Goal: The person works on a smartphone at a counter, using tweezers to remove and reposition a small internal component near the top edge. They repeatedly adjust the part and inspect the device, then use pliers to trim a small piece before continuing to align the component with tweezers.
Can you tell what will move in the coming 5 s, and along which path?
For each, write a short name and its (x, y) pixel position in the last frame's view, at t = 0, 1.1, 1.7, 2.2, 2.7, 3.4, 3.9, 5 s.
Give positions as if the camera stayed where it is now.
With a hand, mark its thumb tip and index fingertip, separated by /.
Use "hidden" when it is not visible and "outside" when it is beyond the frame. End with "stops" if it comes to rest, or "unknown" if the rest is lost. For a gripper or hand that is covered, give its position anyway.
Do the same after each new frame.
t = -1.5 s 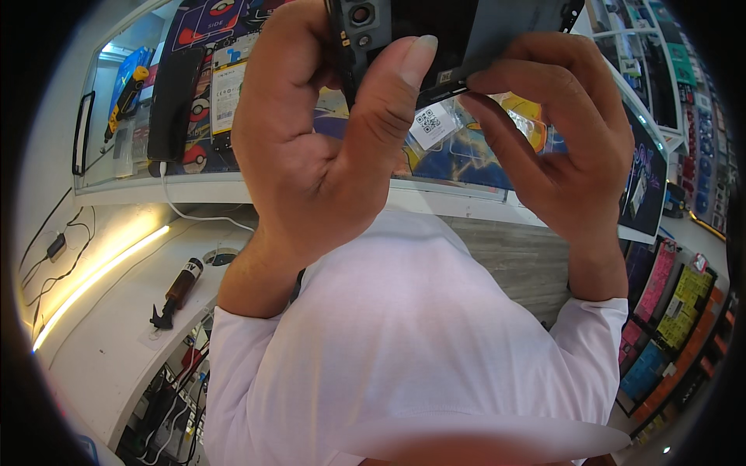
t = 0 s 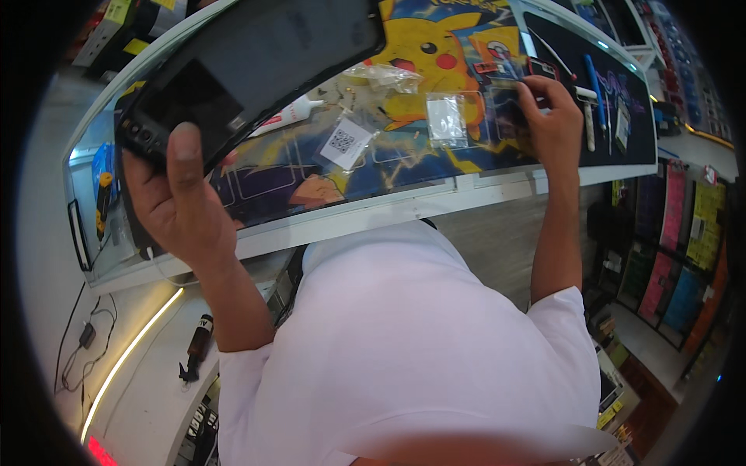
black smartphone: (251, 70) (263, 66) (272, 69) (294, 65) (302, 72) (294, 67) (299, 64) (297, 69)
dark metal tweezers: (513, 82) (387, 70) (379, 75) (399, 71) (390, 67) stops
left hand: (171, 133)/(159, 110) (209, 120)/(170, 85) (219, 119)/(169, 74) (242, 119)/(190, 68) (254, 114)/(197, 65) (230, 93)/(198, 50) (226, 101)/(193, 60) (227, 104)/(189, 52)
right hand: (522, 87)/(526, 79) (433, 78)/(373, 50) (422, 85)/(371, 60) (443, 64)/(414, 51) (453, 63)/(415, 47) (456, 62)/(406, 43) (453, 74)/(390, 50) (456, 61)/(397, 49)

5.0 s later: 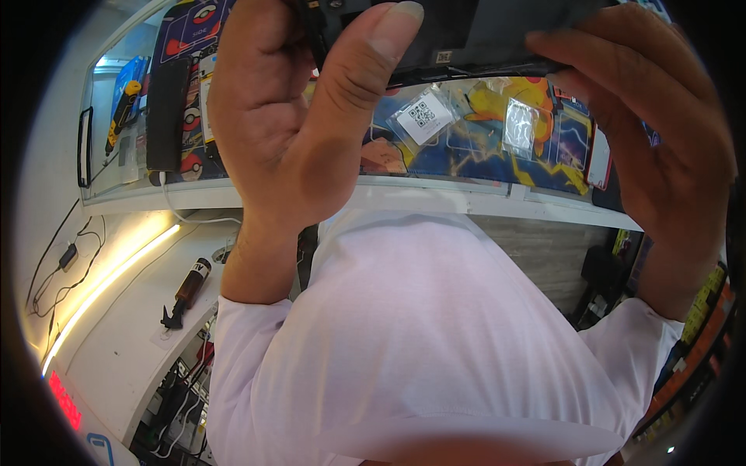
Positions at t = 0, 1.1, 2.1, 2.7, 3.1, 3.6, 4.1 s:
black smartphone: (464, 26) (459, 17) (480, 5) (498, 13) (502, 23) (504, 35) (508, 40)
dark metal tweezers: (534, 68) (550, 58) (530, 126) (517, 102) (519, 99) (518, 103) (530, 109)
left hand: (375, 20)/outside outside (388, 4)/outside (406, 23)/outside (415, 28)/outside (427, 32)/outside (430, 36)/outside
right hand: (583, 88)/(547, 55) (583, 85)/(554, 49) (484, 87)/(490, 57) (503, 90)/(499, 66) (507, 93)/(508, 67) (496, 94)/(503, 71) (492, 100)/(506, 82)

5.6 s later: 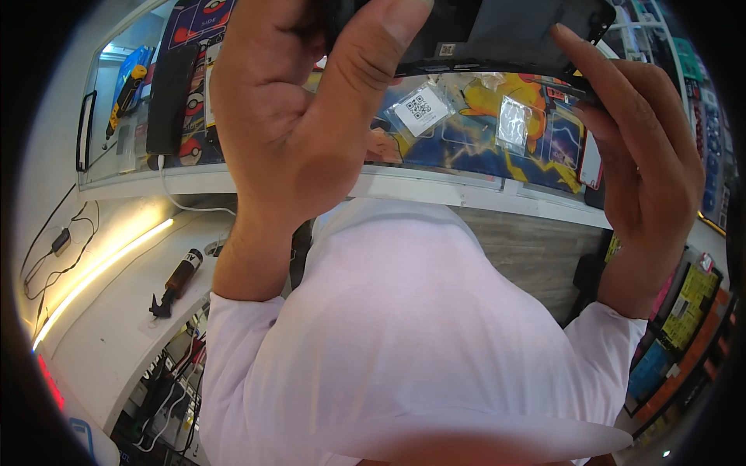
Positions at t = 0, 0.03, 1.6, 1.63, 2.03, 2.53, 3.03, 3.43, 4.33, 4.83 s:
dark metal tweezers: (557, 84) (557, 83) (540, 77) (539, 76) (541, 76) (542, 76) (539, 77) (538, 71) (540, 77) (537, 118)
right hand: (584, 106)/(563, 43) (588, 105)/(566, 48) (585, 98)/(564, 64) (584, 99)/(563, 65) (583, 97)/(563, 63) (588, 96)/(568, 61) (589, 102)/(565, 65) (588, 94)/(563, 56) (587, 81)/(553, 48) (510, 96)/(502, 45)

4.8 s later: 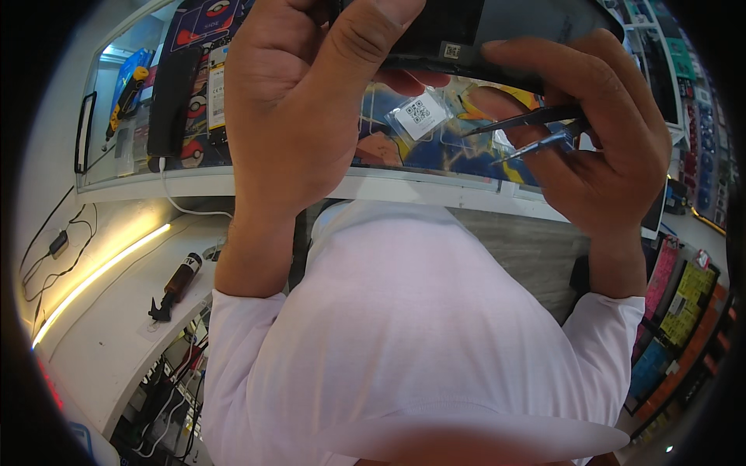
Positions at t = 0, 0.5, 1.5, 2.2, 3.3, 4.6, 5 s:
black smartphone: (480, 23) (492, 26) (500, 27) (475, 17) (470, 32) (416, 86) (416, 86)
dark metal tweezers: (539, 128) (527, 129) (596, 60) (565, 91) (539, 89) (527, 118) (555, 125)
left hand: outside outside outside (348, 27)/outside (372, 22)/outside (413, 69)/(417, 64) (454, 78)/(452, 63)
right hand: (513, 107)/(507, 59) (518, 100)/(495, 64) (569, 98)/(567, 46) (572, 115)/(560, 63) (559, 119)/(554, 86) (495, 127)/(494, 104) (534, 116)/(540, 94)

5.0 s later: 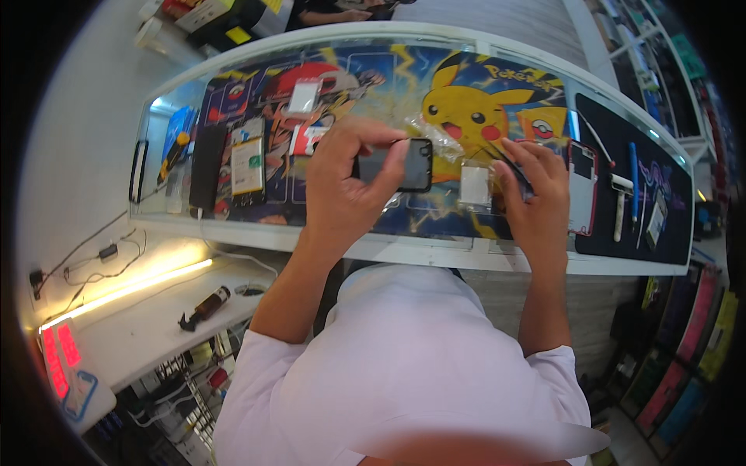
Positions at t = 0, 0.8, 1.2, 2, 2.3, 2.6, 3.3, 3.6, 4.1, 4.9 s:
dark metal tweezers: (516, 171) (377, 347) hidden hidden hidden hidden hidden hidden hidden hidden
scissors with yellow and black handles: hidden (273, 349) (273, 349) (277, 338) (277, 334) (279, 346) (291, 416) (295, 415) stops
tiny dark phone component: hidden hidden (305, 390) (264, 405) (257, 419) (255, 421) (267, 414) (271, 413) (271, 416) (268, 420)
left hand: (400, 150)/(392, 139) (307, 352)/(314, 330) (303, 400)/(312, 387) (265, 412)/(266, 405) (262, 425)/(258, 418) (259, 427)/(256, 421) (272, 418)/(265, 414) (274, 418)/(268, 413) (275, 420)/(267, 417) (272, 423)/(264, 422)
right hand: (501, 165)/(505, 142) (317, 343)/(292, 333) (313, 390)/(302, 389) (289, 338)/(277, 328) (287, 327)/(280, 321) (293, 329)/(289, 323) (321, 439)/(297, 402) (325, 440)/(308, 407) (329, 441)/(309, 407) (332, 437)/(308, 404)

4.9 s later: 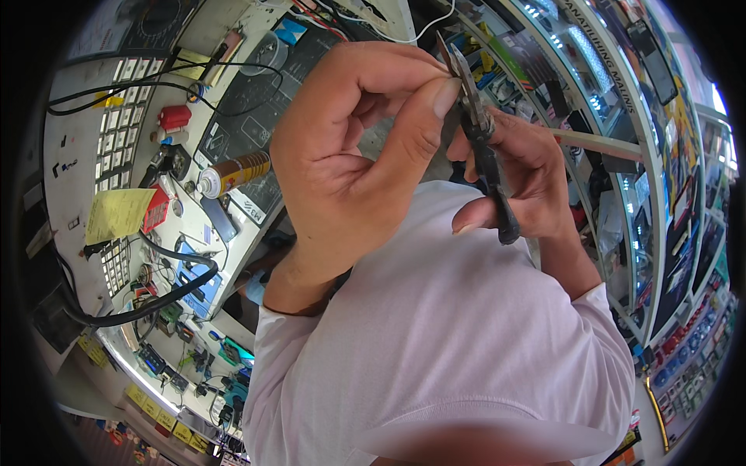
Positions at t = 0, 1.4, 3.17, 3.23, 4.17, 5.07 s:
scissors with yellow and black handles: (480, 134) (508, 136) (323, 95) (319, 94) hidden hidden
tiny dark phone component: (456, 77) hidden (261, 174) (263, 180) (576, 81) hidden
left hand: (434, 98)/(427, 75) (440, 127)/(437, 90) (258, 186)/(269, 171) (258, 192)/(268, 176) (572, 73)/(564, 80) (636, 21)/(626, 12)
right hand: (449, 235)/(453, 145) (470, 161)/(492, 100) (333, 108)/(326, 94) (336, 108)/(331, 98) (596, 101)/(589, 82) (670, 119)/(667, 109)

